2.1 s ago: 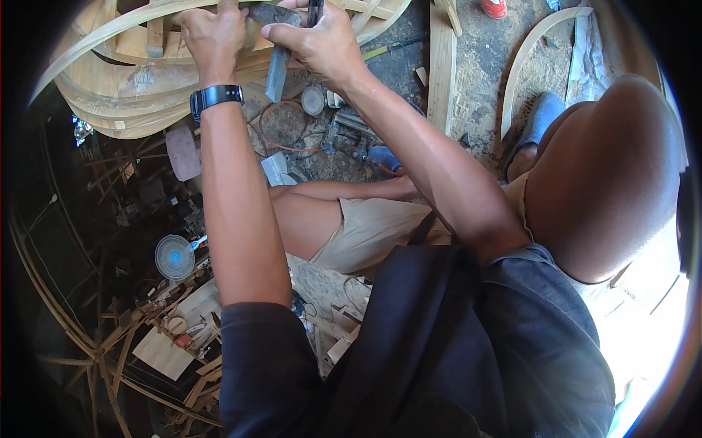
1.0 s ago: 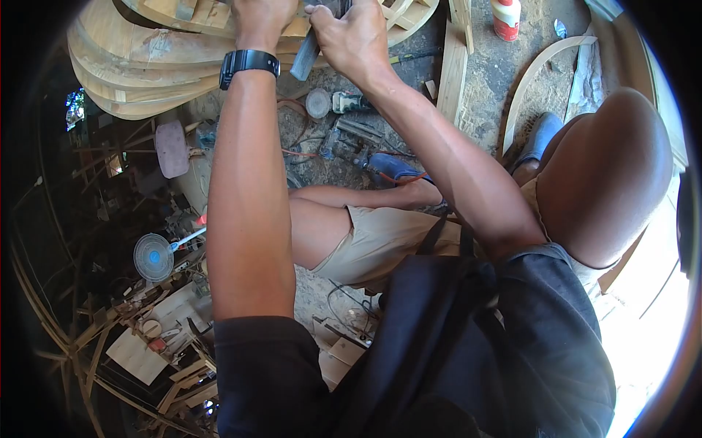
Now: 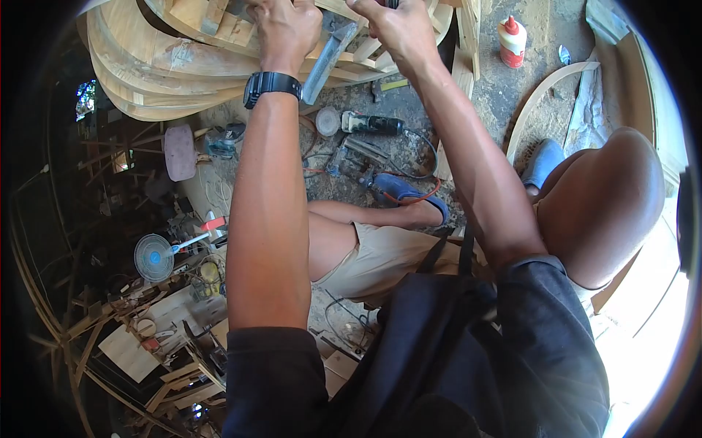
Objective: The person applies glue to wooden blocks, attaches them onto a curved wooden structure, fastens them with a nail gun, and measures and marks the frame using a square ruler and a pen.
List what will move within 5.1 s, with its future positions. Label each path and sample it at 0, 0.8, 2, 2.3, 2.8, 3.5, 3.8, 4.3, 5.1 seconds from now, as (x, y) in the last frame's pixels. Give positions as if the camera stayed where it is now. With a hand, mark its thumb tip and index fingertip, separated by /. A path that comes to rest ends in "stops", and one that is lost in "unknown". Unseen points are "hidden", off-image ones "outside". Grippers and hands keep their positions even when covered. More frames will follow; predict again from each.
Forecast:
metal try square: (331, 53) (336, 53) (325, 61) (317, 41) (364, 43) (355, 47) (360, 46) (356, 44) (367, 47)
black and blue pen: (389, 3) outside outside outside outside outside outside outside outside
left hand: outside outside (298, 13)/outside (313, 23)/outside (319, 35)/(304, 14) (326, 20)/(299, 12) (339, 10)/(304, 8) (333, 10)/(299, 15) (336, 5)/(305, 12)
right hand: outside/(364, 0) (322, 5)/outside (321, 7)/outside (314, 9)/outside (315, 9)/outside (318, 6)/outside (324, 6)/outside (323, 6)/outside outside

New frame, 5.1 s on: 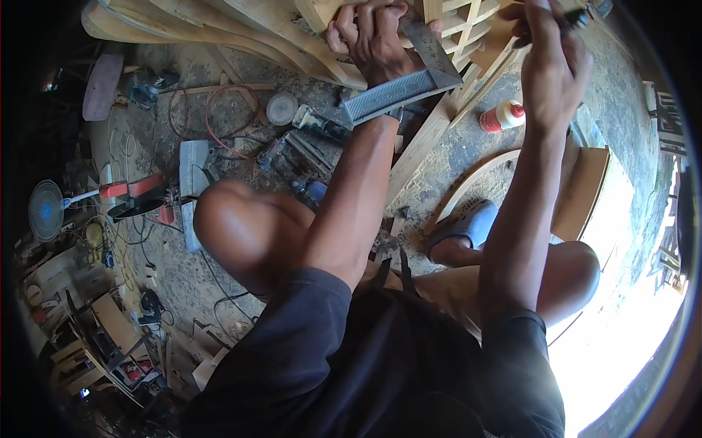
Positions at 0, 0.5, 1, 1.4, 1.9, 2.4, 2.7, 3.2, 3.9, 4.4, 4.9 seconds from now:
metal try square: (426, 79) (366, 107) (360, 110) (355, 109) (373, 106) (424, 79) (424, 81) (425, 80) (389, 84) (424, 60) (426, 55)
black and blue pen: (565, 22) (377, 100) (368, 65) (363, 67) (428, 68) outside outside outside outside outside outside
long curved wooden strip: (432, 9) outside outside outside outside outside outside outside outside outside outside
left hand: (427, 19)/(392, 1) (443, 32)/(409, 13) (443, 24)/(409, 7) (445, 28)/(413, 14) (436, 16)/(401, 8) (446, 23)/(402, 9) (444, 23)/(402, 10) (444, 25)/(401, 9) (425, 32)/(408, 9) (447, 23)/outside (438, 12)/outside
right hand: (493, 8)/outside (395, 94)/(380, 41) (387, 60)/(383, 28) (386, 64)/(389, 30) (435, 61)/(426, 28) outside outside outside outside outside outside

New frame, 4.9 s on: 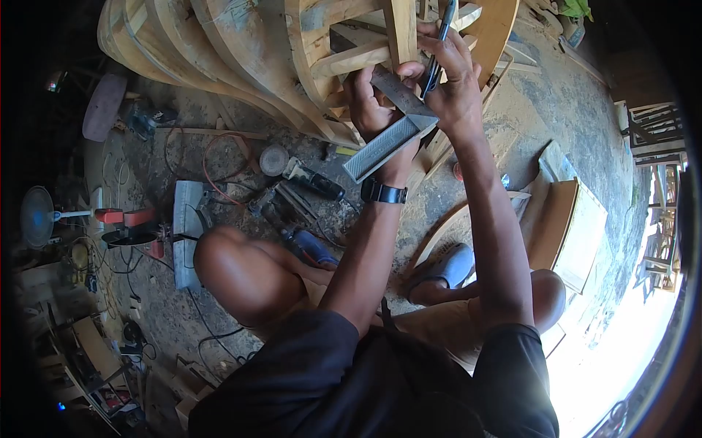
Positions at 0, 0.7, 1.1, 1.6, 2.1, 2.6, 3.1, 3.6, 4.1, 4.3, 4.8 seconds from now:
metal try square: (401, 125) (389, 126) (349, 125) (385, 123) (382, 123) (358, 127) (351, 124) (355, 126) (395, 123) stops
black and blue pen: (438, 53) (429, 35) (414, 13) (419, 44) (417, 41) (419, 31) (417, 27) (420, 29) (432, 37) stops
long curved wooden strip: (400, 28) outside outside (386, 4) outside outside outside outside outside outside (402, 4)
left hand: (413, 85)/(376, 62) (408, 84)/(382, 63) (390, 81)/(366, 62) (417, 80)/(389, 69) (416, 80)/(389, 69) (395, 81)/(369, 71) (382, 81)/(353, 66) (388, 84)/(356, 63) (410, 95)/(359, 60) (420, 81)/(377, 56) (415, 78)/(373, 56)
right hand: (399, 74)/(413, 43) (416, 57)/(409, 23) (390, 64)/(388, 44) (415, 59)/(396, 30) (417, 53)/(401, 29) (411, 72)/(405, 39) (402, 77)/(399, 45) (409, 73)/(406, 37) (418, 66)/(403, 31) (419, 64)/(401, 33) (412, 70)/(397, 38)

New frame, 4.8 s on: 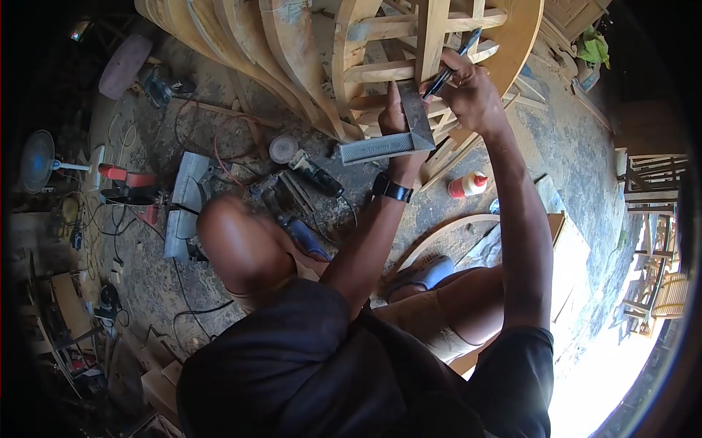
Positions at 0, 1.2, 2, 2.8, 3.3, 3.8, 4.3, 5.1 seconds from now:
metal try square: (406, 136) (413, 137) (416, 136) (380, 153) (358, 164) (357, 165) (412, 138) (325, 99)
black and blue pen: (451, 66) (452, 65) (481, 71) (364, 139) (361, 118) (360, 118) (507, 54) (538, 52)
long curved wooden strip: (432, 33) (434, 34) (433, 37) (435, 32) (435, 17) (436, 19) (435, 16) (491, 46)
left hand: (430, 97)/(399, 72) (430, 96)/(427, 89) (430, 103)/(429, 90) (426, 106)/(423, 104) (426, 106)/(423, 104) (423, 106)/(419, 104) (431, 97)/(426, 95) (339, 129)/(347, 118)
right hand: (429, 89)/(422, 60) (425, 90)/(420, 62) (458, 88)/(449, 56) (380, 134)/(383, 114) (382, 115)/(386, 101) (381, 114)/(386, 102) (465, 49)/(490, 39) (493, 23)/(506, 7)

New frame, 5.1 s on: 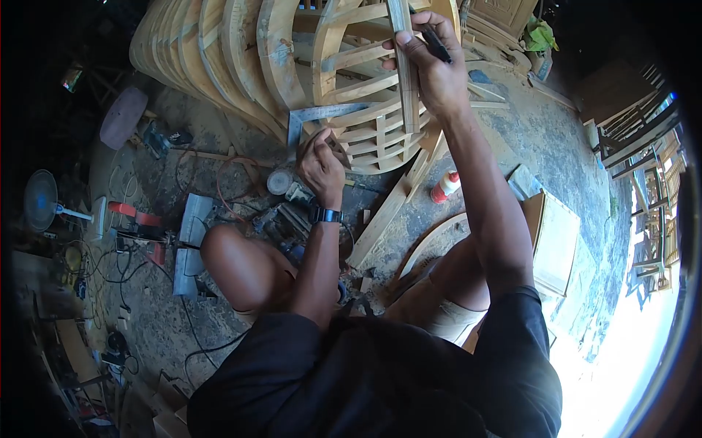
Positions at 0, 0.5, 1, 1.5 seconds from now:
metal try square: (310, 116) (336, 121) (358, 130) (390, 246)
black and blue pen: (434, 42) (494, 55) (508, 72) (461, 78)
long curved wooden strip: (405, 49) (461, 61) (474, 84) (414, 97)
left hand: (324, 135)/(328, 129) (344, 128)/(325, 121) (355, 163)/(353, 145) (369, 268)/(377, 254)
right hand: (400, 34)/(409, 21) (463, 40)/(473, 26) (479, 54)/(495, 44) (417, 57)/(433, 42)

